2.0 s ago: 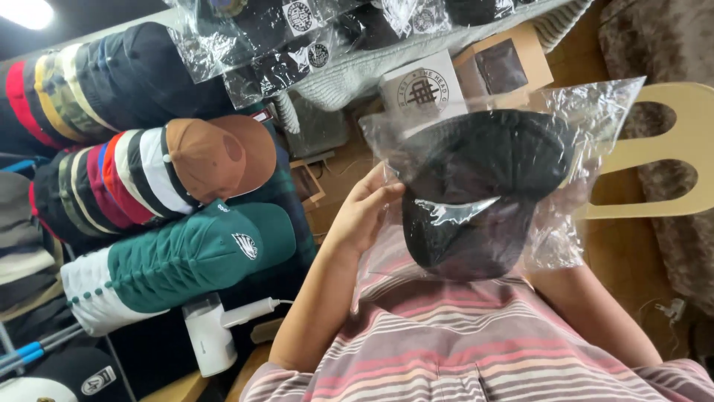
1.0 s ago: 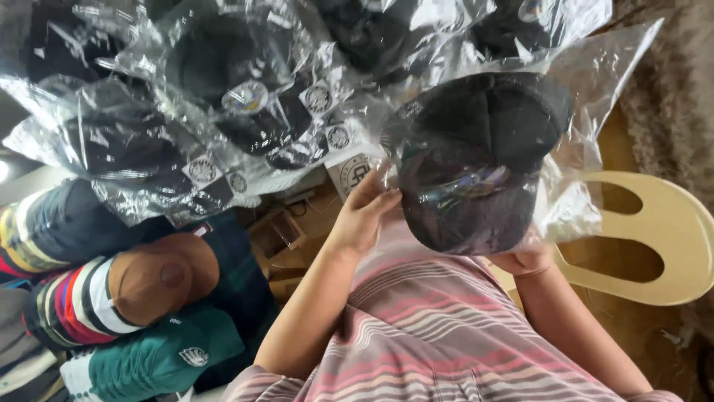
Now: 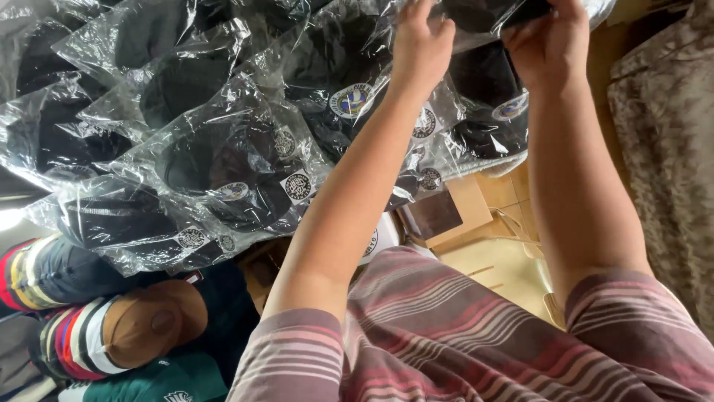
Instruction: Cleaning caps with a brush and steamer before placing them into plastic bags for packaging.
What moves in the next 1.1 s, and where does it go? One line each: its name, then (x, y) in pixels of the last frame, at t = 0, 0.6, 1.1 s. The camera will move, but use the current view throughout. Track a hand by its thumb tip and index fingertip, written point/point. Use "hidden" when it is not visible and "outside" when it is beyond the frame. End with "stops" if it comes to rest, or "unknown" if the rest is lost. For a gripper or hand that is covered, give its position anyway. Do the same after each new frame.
black cap with gold crest in clear plastic bag: (491, 13) (548, 36) (546, 59)
left hand: (450, 22)/outside (512, 46)/(483, 17) (502, 130)/(497, 85)
right hand: outside (600, 36)/(583, 26) (605, 93)/(598, 85)

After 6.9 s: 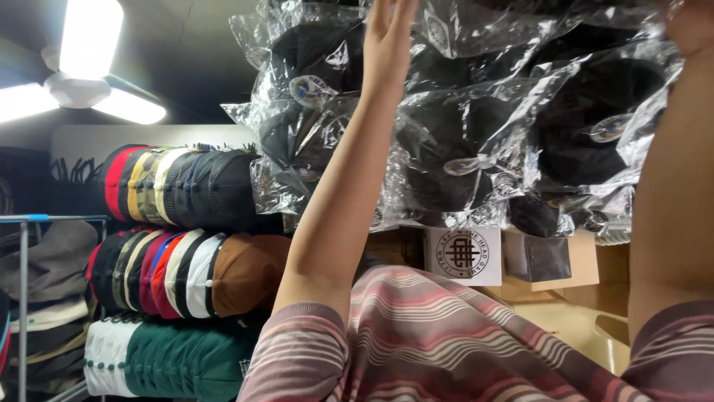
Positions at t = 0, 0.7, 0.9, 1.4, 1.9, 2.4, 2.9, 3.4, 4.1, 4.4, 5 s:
black cap with gold crest in clear plastic bag: (535, 16) (558, 10) (558, 38) (528, 44) (496, 54) (457, 47) (469, 72) (357, 343) outside outside outside
left hand: outside outside outside (274, 33)/outside (251, 43)/outside (412, 96)/(406, 51) (409, 149)/(401, 132) (251, 336)/(240, 311) outside outside outside

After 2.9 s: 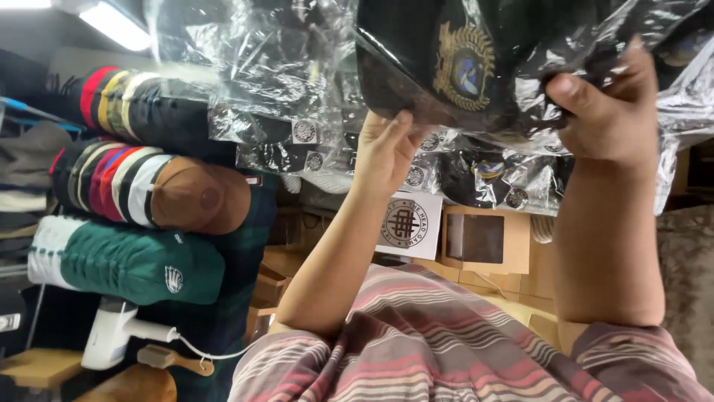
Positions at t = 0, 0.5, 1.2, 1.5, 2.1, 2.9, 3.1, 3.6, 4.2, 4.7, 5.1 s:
black cap with gold crest in clear plastic bag: (469, 58) (328, 292) outside outside outside (174, 342) (210, 326) (193, 325) (184, 334) (206, 316) (267, 314)
left hand: (405, 120)/(400, 103) (229, 267)/(222, 242) outside outside outside outside/(17, 350) outside/(69, 337) outside/(21, 396) outside outside/(109, 364) (189, 381)/(215, 322)
right hand: (559, 87)/(580, 49) (506, 180)/(415, 190) (184, 319)/(175, 322) (140, 327)/(134, 324) (59, 202)/(16, 201) (236, 176)/(218, 200) (286, 190)/(275, 204) (256, 215)/(249, 239) (246, 238)/(235, 252) (248, 201)/(240, 209) (315, 244)/(292, 232)

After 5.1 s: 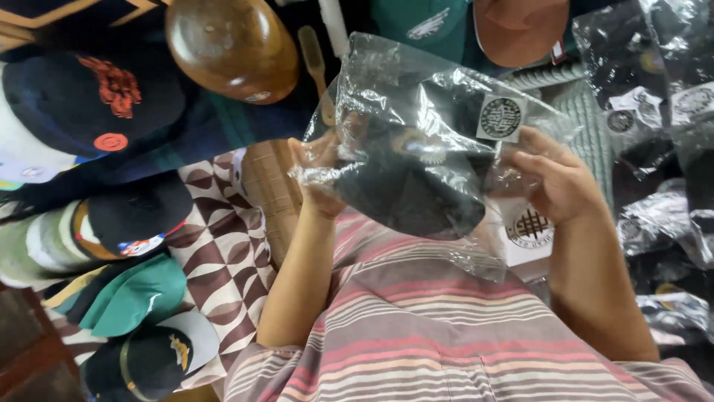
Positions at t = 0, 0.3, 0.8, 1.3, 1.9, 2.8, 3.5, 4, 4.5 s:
black cap with gold crest in clear plastic bag: (415, 162) (452, 164) (433, 149) (354, 97) (454, 175) (627, 149) (665, 153) (578, 107) (586, 78)
left hand: (291, 142)/(351, 120) (351, 131)/(398, 134) (346, 159)/(351, 132) (239, 61)/(337, 54) (475, 78)/(493, 115) (613, 187)/(651, 154) (618, 208)/(634, 202) (569, 144)/(565, 122) (577, 74)/(561, 68)
right hand: (524, 158)/(507, 128) (551, 165)/(545, 150) (545, 158)/(526, 140) (464, 190)/(449, 168) (495, 224)/(494, 210) (538, 169)/(542, 153) (536, 181)/(543, 184) (509, 175)/(504, 167) (520, 154)/(484, 153)

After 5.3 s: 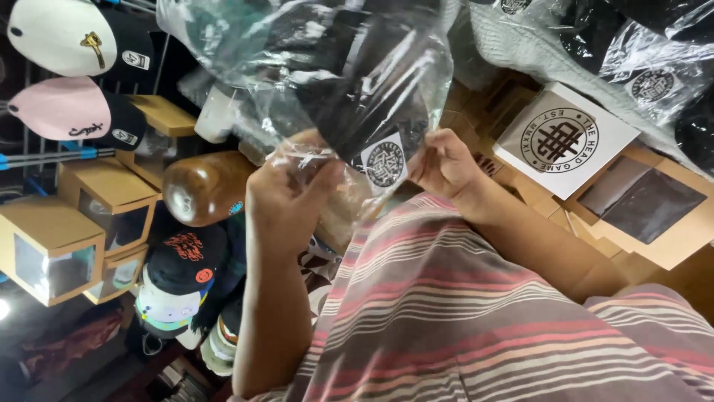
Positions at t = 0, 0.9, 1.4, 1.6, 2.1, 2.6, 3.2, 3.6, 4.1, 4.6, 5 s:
black cap with gold crest in clear plastic bag: (351, 73) (360, 75) (335, 78) (326, 81) (365, 110) (452, 125) (457, 179) (497, 143) (498, 114) (534, 30) outside
left hand: (338, 158)/(331, 142) (345, 147)/(331, 144) (317, 134)/(306, 143) (315, 148)/(307, 154) (325, 184)/(330, 171) (367, 165)/(371, 167) (383, 168)/(384, 171) (419, 137)/(428, 137) (444, 94)/(434, 108) (478, 6)/(478, 5) outside
right hand: (430, 127)/(424, 141) (447, 131)/(442, 160) (449, 122)/(412, 138) (436, 129)/(428, 132) (568, 123)/(477, 102) (616, 186)/(598, 165) (571, 207)/(582, 166) (684, 153)/(682, 146) (611, 151)/(618, 126) (604, 84)/(603, 81) outside

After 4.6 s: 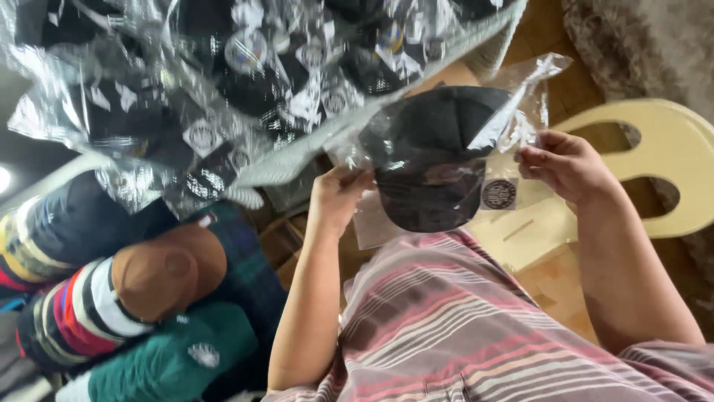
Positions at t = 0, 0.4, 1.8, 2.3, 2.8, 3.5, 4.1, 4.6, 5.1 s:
black cap with gold crest in clear plastic bag: (433, 156) (442, 23) outside outside outside outside outside outside outside
left hand: (369, 180)/(367, 175) (371, 55)/(370, 63) unknown
right hand: (535, 153)/(528, 148) (551, 8)/outside (510, 10)/outside outside (500, 8)/outside (485, 10)/outside (462, 21)/(459, 24) (459, 19)/(446, 29) (470, 43)/(460, 43)

